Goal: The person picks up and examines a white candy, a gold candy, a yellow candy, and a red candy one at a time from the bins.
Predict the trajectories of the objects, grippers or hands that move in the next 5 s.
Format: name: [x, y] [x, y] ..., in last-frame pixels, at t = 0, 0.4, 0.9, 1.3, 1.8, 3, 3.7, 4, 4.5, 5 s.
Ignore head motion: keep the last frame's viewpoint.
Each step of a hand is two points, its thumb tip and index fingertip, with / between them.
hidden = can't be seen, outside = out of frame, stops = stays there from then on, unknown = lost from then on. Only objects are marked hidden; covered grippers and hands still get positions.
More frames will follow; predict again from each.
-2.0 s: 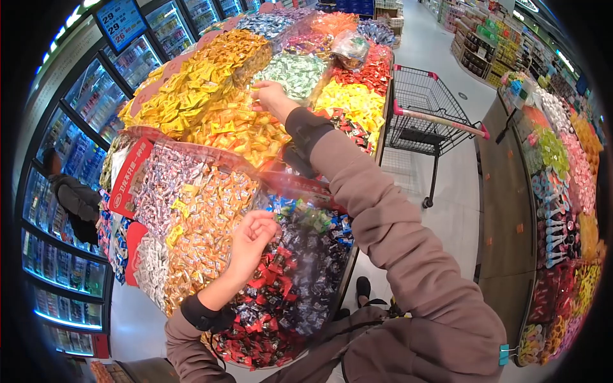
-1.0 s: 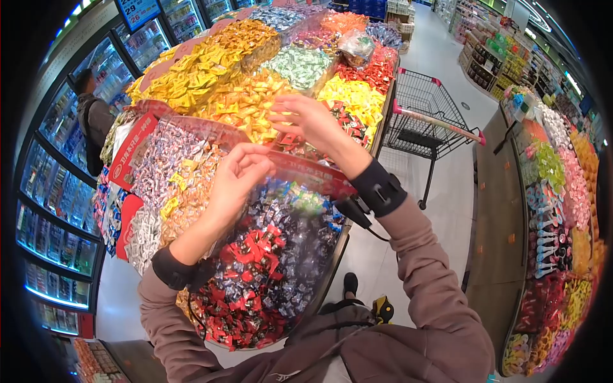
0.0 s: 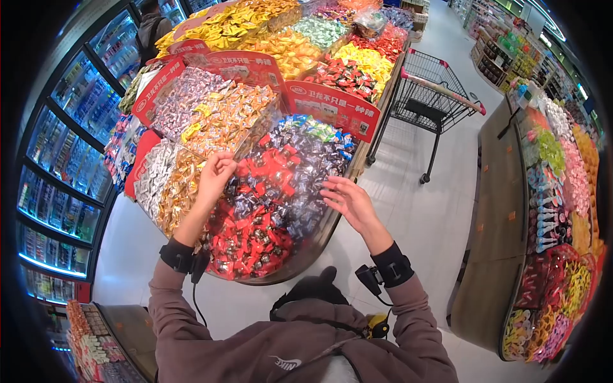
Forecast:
small orange-wrapped candy with white and blue label: hidden hidden hidden hidden hidden hidden [176, 127] [148, 188] [150, 198] [152, 197]
left hand: [233, 165]/[232, 156] [224, 186]/[223, 177] [186, 184]/[188, 175] [167, 190]/[171, 181] [175, 184]/[177, 176] [184, 122]/[184, 117] [172, 132]/[173, 126] [147, 187]/[146, 180] [144, 201]/[143, 193] [148, 193]/[152, 193]
right hand: [339, 185]/[330, 179] [318, 219]/[308, 212] [240, 218]/[237, 210] [208, 217]/[208, 209] [208, 229]/[208, 220] [188, 223]/[191, 216] [177, 221]/[181, 215] [157, 201]/[162, 195] [154, 201]/[156, 200] [153, 201]/[154, 201]

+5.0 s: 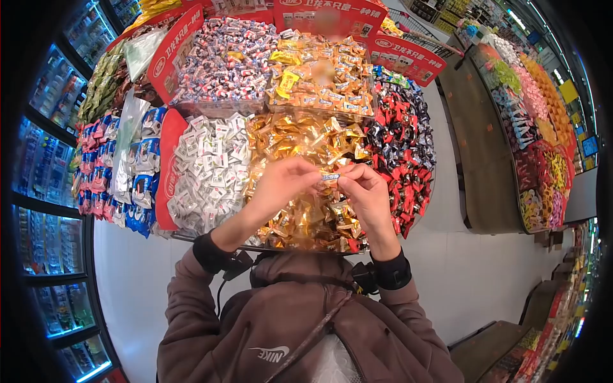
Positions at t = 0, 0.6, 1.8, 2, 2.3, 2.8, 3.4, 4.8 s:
left hand: [316, 175]/[318, 174] [314, 168]/[317, 168] [334, 156]/[335, 145] [350, 101]/[351, 90] [350, 94]/[352, 86] [368, 79]/[368, 74] [371, 74]/[369, 68] [364, 157]/[365, 160]
right hand: [341, 181]/[346, 180] [339, 173]/[346, 175] [359, 185]/[357, 183] [373, 184]/[368, 181] [377, 181]/[371, 179] [383, 179]/[377, 177] [395, 180]/[389, 179] [391, 160]/[392, 160]

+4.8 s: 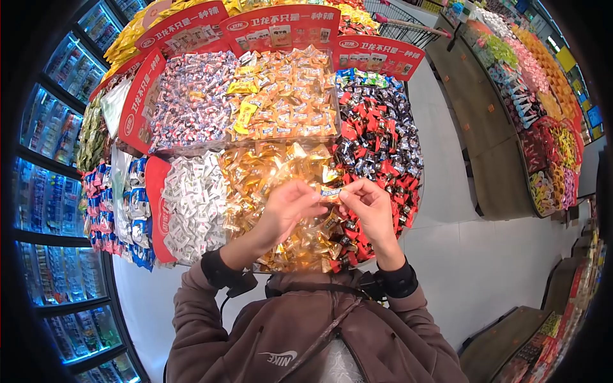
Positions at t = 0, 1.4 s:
left hand: [312, 194]/[313, 197] [324, 96]/[320, 88]

